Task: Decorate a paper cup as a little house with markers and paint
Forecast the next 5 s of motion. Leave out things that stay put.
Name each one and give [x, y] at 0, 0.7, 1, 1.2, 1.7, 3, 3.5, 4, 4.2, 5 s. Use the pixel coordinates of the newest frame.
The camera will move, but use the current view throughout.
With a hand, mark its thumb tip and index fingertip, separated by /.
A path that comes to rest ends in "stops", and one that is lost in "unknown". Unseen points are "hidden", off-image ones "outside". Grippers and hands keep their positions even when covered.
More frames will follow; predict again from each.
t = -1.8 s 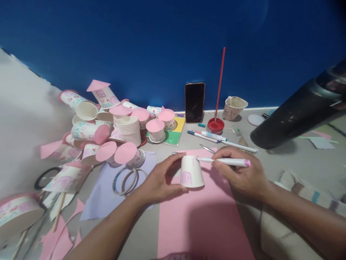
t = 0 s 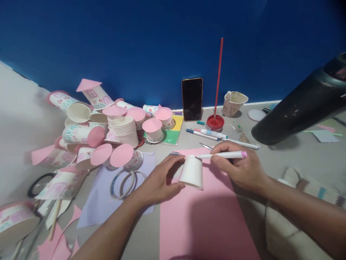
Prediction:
white marker with pink end: [222, 155] [227, 160] [224, 160] [223, 161] [222, 161] [223, 164] [224, 166] [225, 169] [221, 175] [226, 172]
left hand: [184, 187]/[188, 157] [194, 195]/[188, 151] [197, 206]/[185, 150] [199, 206]/[186, 150] [199, 206]/[186, 150] [199, 204]/[186, 151] [199, 204]/[186, 151] [200, 205]/[186, 150] [201, 207]/[189, 152] [201, 203]/[188, 152]
right hand: [214, 155]/[212, 159] [217, 159]/[214, 163] [215, 159]/[212, 164] [214, 159]/[210, 163] [213, 160]/[209, 164] [215, 163]/[212, 169] [215, 166]/[212, 172] [213, 168]/[211, 174] [209, 174]/[208, 180] [213, 170]/[211, 175]

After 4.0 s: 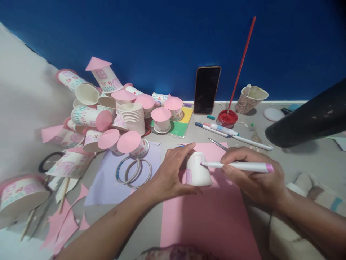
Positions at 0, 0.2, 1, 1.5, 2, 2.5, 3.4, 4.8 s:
left hand: [205, 199]/[195, 143] [206, 201]/[197, 145] [207, 197]/[198, 146] [205, 196]/[197, 146] [206, 199]/[201, 149] [208, 200]/[200, 144] stops
right hand: [223, 164]/[221, 170] [220, 170]/[219, 176] [224, 166]/[221, 171] [229, 160]/[229, 167] [224, 166]/[222, 171] [223, 166]/[221, 173] [227, 162]/[225, 169] [226, 168]/[224, 175]

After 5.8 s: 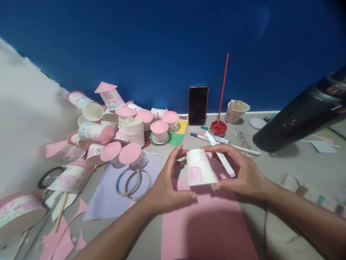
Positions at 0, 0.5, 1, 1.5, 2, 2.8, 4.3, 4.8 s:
white paper cup with pink door drawing: [200, 168] [199, 172] [209, 165] [203, 172] [213, 177] [187, 164] [192, 168] [192, 169]
white marker with pink end: [221, 155] [215, 158] [228, 145] [225, 168] [230, 148] [229, 165] [227, 175] [228, 177]
left hand: [200, 201]/[183, 146] [194, 189]/[192, 156] [197, 186]/[195, 167] [191, 181]/[190, 153] [198, 199]/[191, 151] [186, 180]/[185, 152] [187, 184]/[190, 157] [187, 184]/[190, 157]
right hand: [208, 187]/[206, 151] [206, 191]/[203, 153] [216, 155]/[220, 147] [216, 185]/[216, 177] [222, 162]/[225, 152] [219, 168]/[214, 166] [217, 173]/[214, 178] [217, 174]/[214, 179]

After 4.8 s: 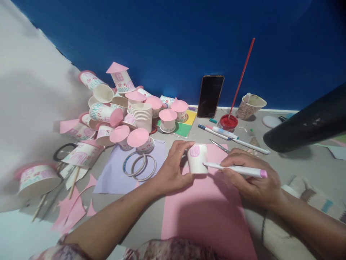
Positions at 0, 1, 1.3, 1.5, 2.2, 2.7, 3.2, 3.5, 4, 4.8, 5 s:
white marker with pink end: [236, 169] [236, 170] [237, 169] [237, 171] [240, 168] [240, 169] [244, 168] [244, 170] [246, 169] stops
right hand: [224, 165]/[221, 170] [224, 167]/[221, 171] [225, 165]/[222, 169] [225, 167]/[222, 173] [228, 164]/[225, 170] [228, 165]/[225, 171] [232, 164]/[230, 171] [230, 165]/[229, 171] [232, 165]/[231, 173] stops

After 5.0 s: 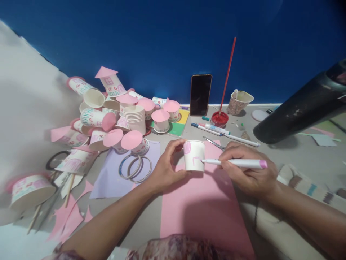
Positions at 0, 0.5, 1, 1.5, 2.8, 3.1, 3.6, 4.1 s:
white marker with pink end: [235, 162] [235, 165] [239, 165] [236, 166] [241, 165] [237, 169] [238, 166] [238, 165]

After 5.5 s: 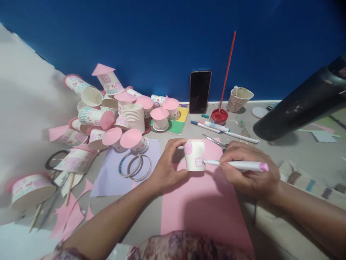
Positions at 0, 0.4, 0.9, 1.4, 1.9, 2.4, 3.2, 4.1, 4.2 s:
white paper cup with pink door drawing: [195, 156] [195, 157] [195, 156] [192, 152] [193, 154] [193, 154] [188, 147] [195, 152] [197, 150]
white marker with pink end: [236, 165] [235, 166] [233, 168] [240, 152] [234, 160] [232, 164] [229, 145] [215, 141] [217, 140]
left hand: [191, 167]/[189, 143] [189, 167]/[191, 144] [188, 167]/[189, 143] [189, 164]/[184, 139] [190, 165]/[187, 140] [193, 166]/[187, 141] [189, 164]/[180, 134] [196, 173]/[182, 134] [197, 174]/[183, 134]
right hand: [224, 158]/[222, 168] [221, 159]/[220, 170] [220, 163]/[219, 173] [228, 149]/[225, 155] [222, 157]/[218, 164] [219, 161]/[218, 169] [220, 146]/[215, 144] [202, 168]/[204, 138] [202, 167]/[205, 137]

